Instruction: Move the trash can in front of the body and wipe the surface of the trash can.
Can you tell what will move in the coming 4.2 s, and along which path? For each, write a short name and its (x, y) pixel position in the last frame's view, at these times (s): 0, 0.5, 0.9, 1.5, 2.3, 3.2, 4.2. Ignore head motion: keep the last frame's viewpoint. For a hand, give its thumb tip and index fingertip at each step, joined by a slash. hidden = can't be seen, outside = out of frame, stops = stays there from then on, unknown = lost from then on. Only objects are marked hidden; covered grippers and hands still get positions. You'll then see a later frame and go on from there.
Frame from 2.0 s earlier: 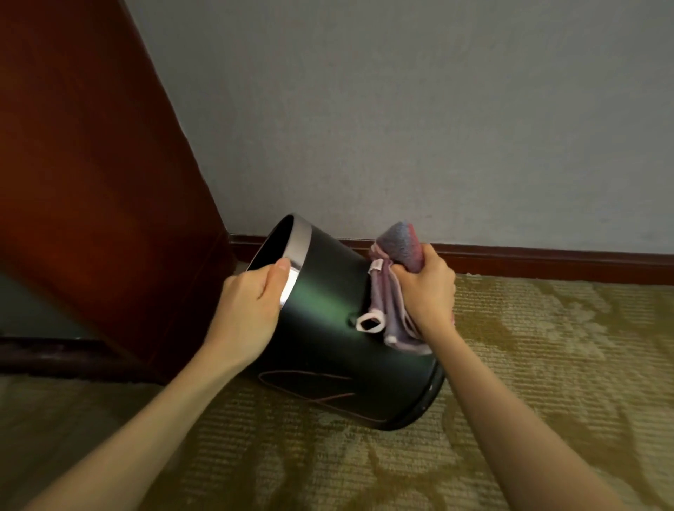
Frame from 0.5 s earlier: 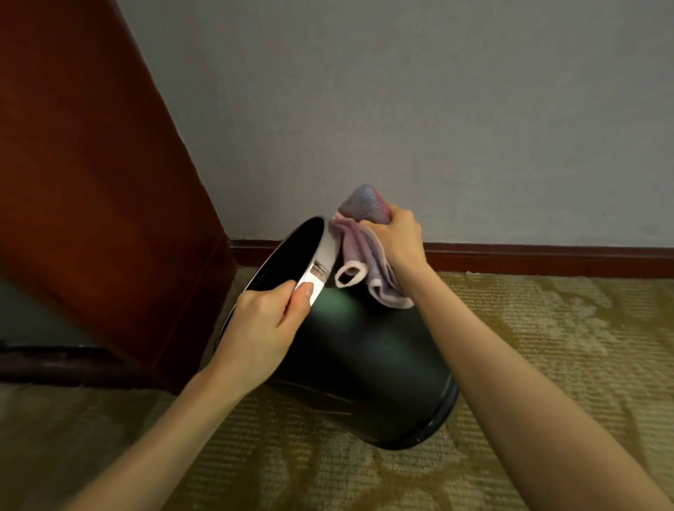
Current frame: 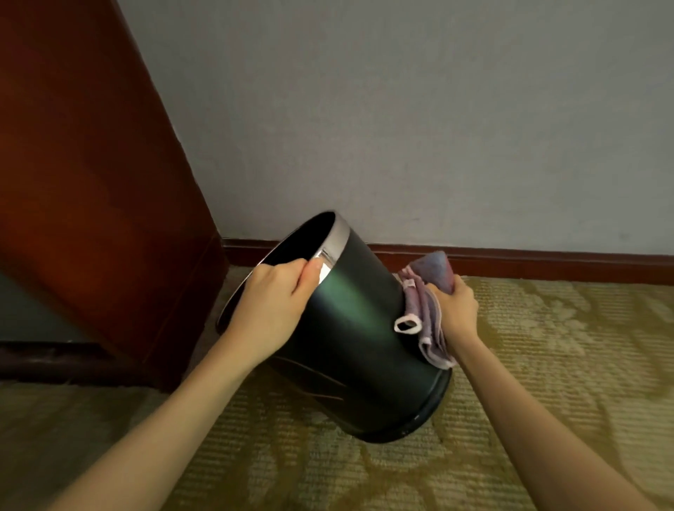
black trash can with silver rim: (339, 332) (390, 334) (420, 359) (420, 364) (396, 351) (313, 311) (315, 304)
purple and pink cleaning cloth: (427, 306) (479, 357) (552, 394) (528, 398) (507, 380) (383, 327) (367, 319)
left hand: (316, 258)/(298, 300) (443, 256)/(410, 289) (506, 391)/(483, 392) (386, 391)/(354, 367) (453, 328)/(403, 346) (264, 230)/(258, 276) (277, 225)/(263, 270)
right hand: (425, 282)/(430, 284) (483, 329)/(488, 331) (555, 362)/(565, 366) (531, 362)/(535, 367) (515, 349)/(517, 348) (376, 309)/(397, 292) (353, 300)/(379, 280)

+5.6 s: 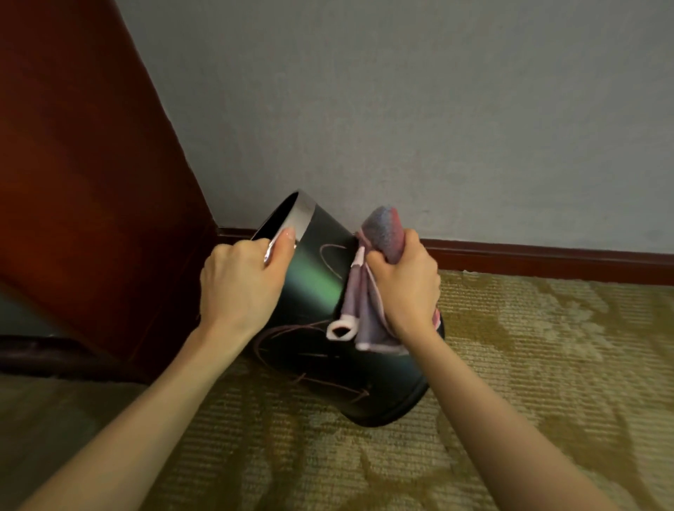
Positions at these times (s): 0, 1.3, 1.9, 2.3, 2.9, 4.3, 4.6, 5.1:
black trash can with silver rim: (324, 311) (311, 313) (331, 306) (329, 311) (326, 310) (327, 302) (323, 299) (336, 316)
purple and pink cleaning cloth: (377, 280) (349, 244) (336, 273) (348, 233) (316, 249) (397, 266) (394, 302) (429, 302)
left hand: (288, 228)/(264, 281) (275, 223)/(263, 279) (296, 200)/(280, 255) (310, 221)/(295, 277) (283, 203)/(276, 255) (277, 199)/(270, 251) (279, 194)/(269, 245) (306, 224)/(288, 281)
right hand: (374, 249)/(389, 247) (339, 214)/(350, 212) (326, 241)/(344, 224) (344, 196)/(356, 200) (304, 213)/(330, 204) (391, 238)/(406, 242) (391, 278)/(411, 267) (427, 273)/(440, 277)

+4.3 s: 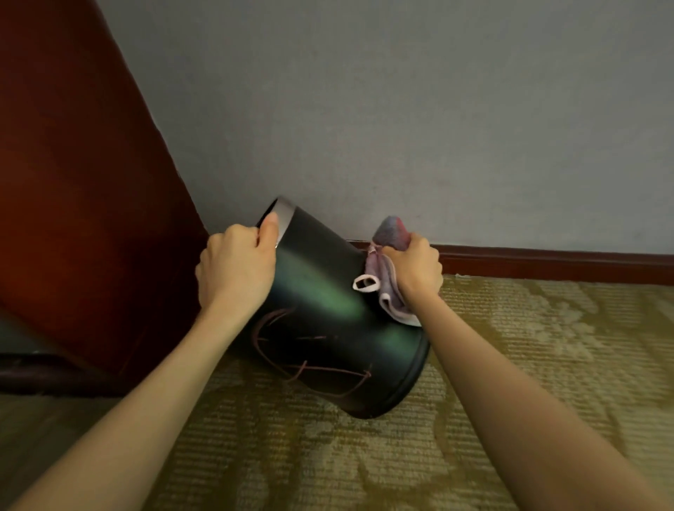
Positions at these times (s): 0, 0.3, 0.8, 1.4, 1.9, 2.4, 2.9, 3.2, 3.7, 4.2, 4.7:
black trash can with silver rim: (321, 311) (316, 308) (330, 326) (418, 348) (437, 365) (429, 370) (365, 372) (326, 343) (312, 325) (305, 330) (307, 323)
purple and pink cleaning cloth: (390, 272) (387, 308) (422, 307) (521, 371) (516, 398) (516, 415) (479, 387) (430, 360) (393, 349) (396, 308) (382, 323)
left hand: (268, 208)/(262, 261) (271, 203)/(261, 255) (298, 233)/(281, 291) (519, 372)/(493, 376) (463, 400)/(426, 378) (440, 400)/(393, 392) (358, 292)/(328, 336) (275, 235)/(267, 285) (255, 222)/(249, 258) (249, 229)/(245, 272) (256, 227)/(250, 266)
right hand: (384, 244)/(398, 248) (384, 285)/(404, 273) (420, 278)/(432, 282) (519, 342)/(517, 354) (523, 371)/(520, 380) (522, 385)/(518, 391) (490, 358)/(489, 355) (442, 333)/(455, 325) (385, 323)/(412, 302) (397, 277)/(413, 274) (370, 300)/(393, 285)

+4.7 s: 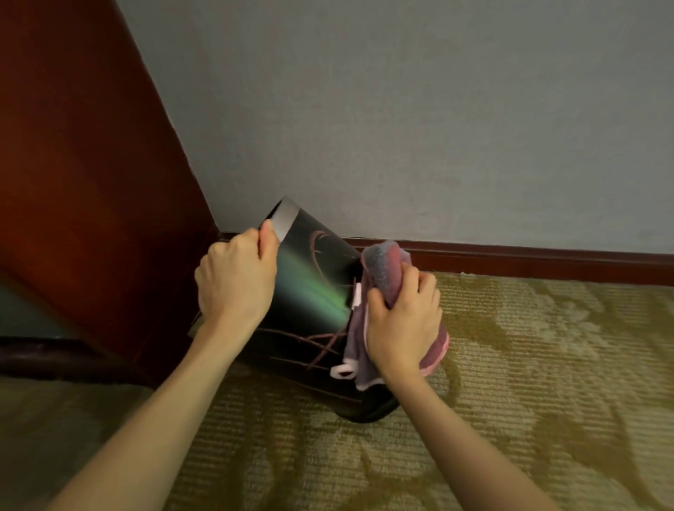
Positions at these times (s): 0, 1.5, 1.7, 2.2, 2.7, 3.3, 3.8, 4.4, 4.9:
black trash can with silver rim: (314, 311) (320, 322) (319, 320) (310, 320) (314, 324) (324, 326) (318, 326) stops
purple and pink cleaning cloth: (385, 314) (387, 280) (385, 275) (340, 296) (351, 250) (346, 267) (347, 239) (350, 283) (382, 273)
left hand: (266, 218)/(261, 256) (286, 243)/(277, 289) (285, 240)/(275, 287) (258, 232)/(255, 278) (288, 254)/(276, 298) (293, 242)/(282, 281) (289, 264)/(280, 307) (277, 233)/(267, 276) (270, 246)/(263, 288)
right hand: (374, 292)/(397, 278) (382, 247)/(395, 250) (381, 246)/(391, 249) (325, 281)/(345, 254) (347, 217)/(360, 222) (333, 245)/(355, 224) (337, 209)/(347, 214) (339, 261)/(358, 242) (374, 250)/(382, 253)

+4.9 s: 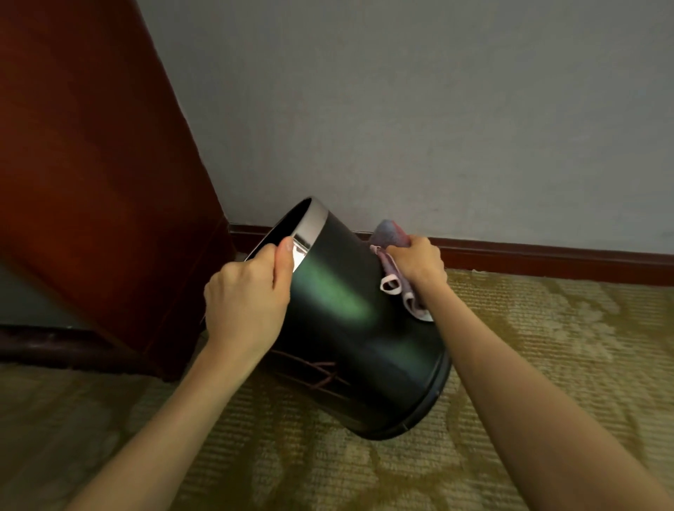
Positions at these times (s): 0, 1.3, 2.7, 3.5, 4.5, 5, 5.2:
black trash can with silver rim: (335, 321) (371, 343) (429, 402) (414, 377) (328, 305) (329, 309) (326, 305)
purple and pink cleaning cloth: (396, 270) (456, 340) (531, 410) (521, 394) (402, 321) (405, 282) (388, 297)
left hand: (288, 241)/(279, 284) (364, 258)/(335, 296) (392, 444)/(367, 415) (473, 327)/(431, 346) (281, 212)/(272, 247) (280, 222)/(268, 265) (279, 211)/(268, 251)
right hand: (389, 246)/(396, 249) (450, 310)/(456, 307) (542, 372)/(537, 378) (535, 361)/(531, 364) (397, 300)/(420, 286) (401, 252)/(423, 249) (382, 278)/(403, 265)

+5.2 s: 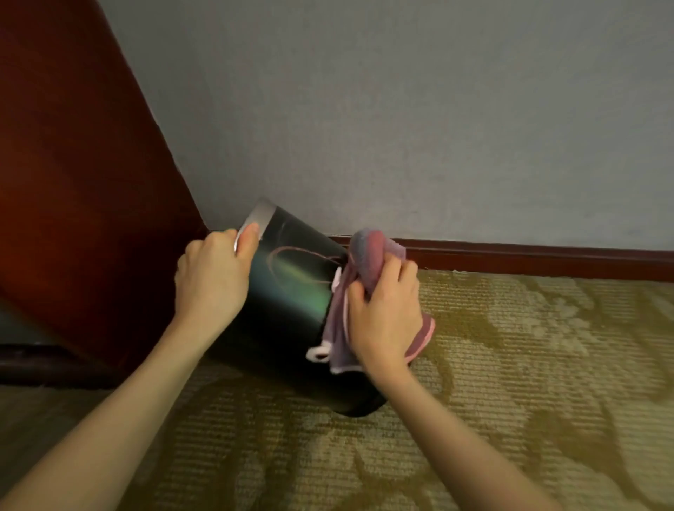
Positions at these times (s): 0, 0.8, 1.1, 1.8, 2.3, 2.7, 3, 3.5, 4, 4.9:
black trash can with silver rim: (300, 311) (297, 319) (298, 313) (311, 314) (323, 310) (313, 317) (314, 315) (309, 317) (298, 312) (296, 311)
purple and pink cleaning cloth: (364, 300) (364, 272) (340, 299) (367, 261) (362, 288) (356, 250) (343, 261) (321, 241) (290, 250) (326, 263)
left hand: (250, 218)/(241, 258) (246, 241)/(234, 290) (245, 225)/(237, 271) (291, 238)/(280, 276) (307, 219)/(297, 264) (299, 252)/(289, 293) (286, 229)/(287, 269) (278, 241)/(283, 278) (234, 226)/(237, 270) (231, 221)/(231, 270)
right hand: (358, 282)/(379, 268) (357, 241)/(375, 238) (326, 287)/(344, 260) (364, 228)/(379, 227) (356, 263)/(378, 246) (352, 219)/(362, 227) (337, 242)/(357, 229) (317, 206)/(338, 209) (274, 228)/(300, 212) (314, 242)/(332, 228)

